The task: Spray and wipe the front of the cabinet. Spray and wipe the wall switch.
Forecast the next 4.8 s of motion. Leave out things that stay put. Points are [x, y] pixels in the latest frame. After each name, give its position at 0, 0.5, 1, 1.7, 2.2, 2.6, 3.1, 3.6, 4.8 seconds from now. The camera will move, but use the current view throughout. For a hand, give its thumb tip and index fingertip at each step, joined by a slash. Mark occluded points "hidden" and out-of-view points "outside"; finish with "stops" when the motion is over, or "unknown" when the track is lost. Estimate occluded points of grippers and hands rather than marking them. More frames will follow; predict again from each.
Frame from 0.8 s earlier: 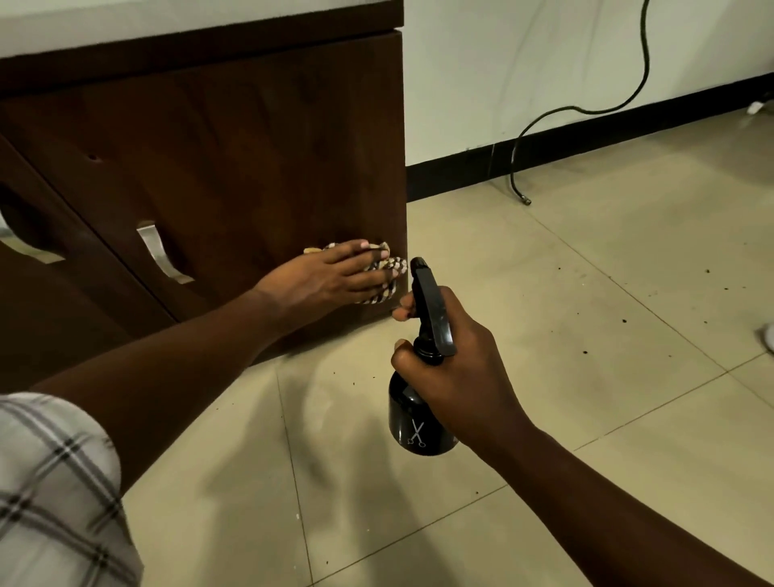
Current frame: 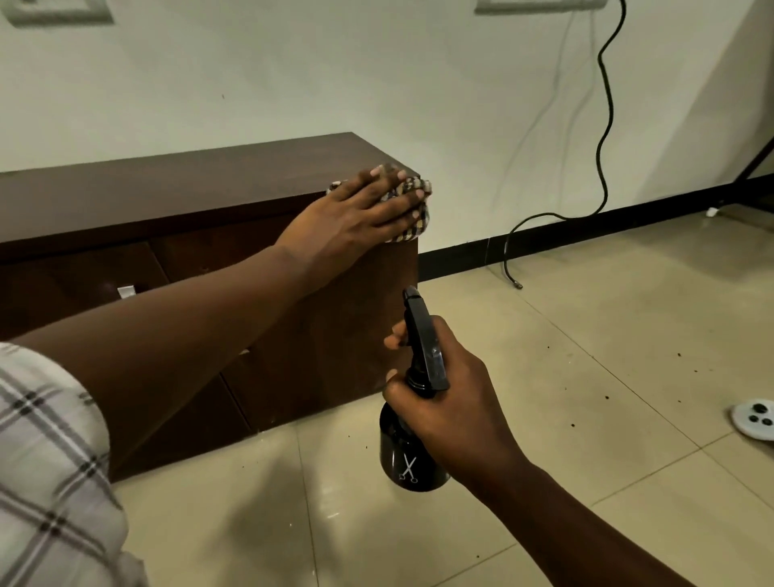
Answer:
checkered rag: [402, 206] [321, 228] outside outside hidden hidden hidden hidden hidden
black spray bottle: [416, 411] [391, 405] [246, 273] outside hidden hidden hidden hidden hidden
left hand: [364, 226]/[419, 204] [277, 237]/[328, 236] outside outside unknown
right hand: [383, 383]/[393, 336] [360, 376]/[368, 331] [207, 213]/[198, 156] outside unknown

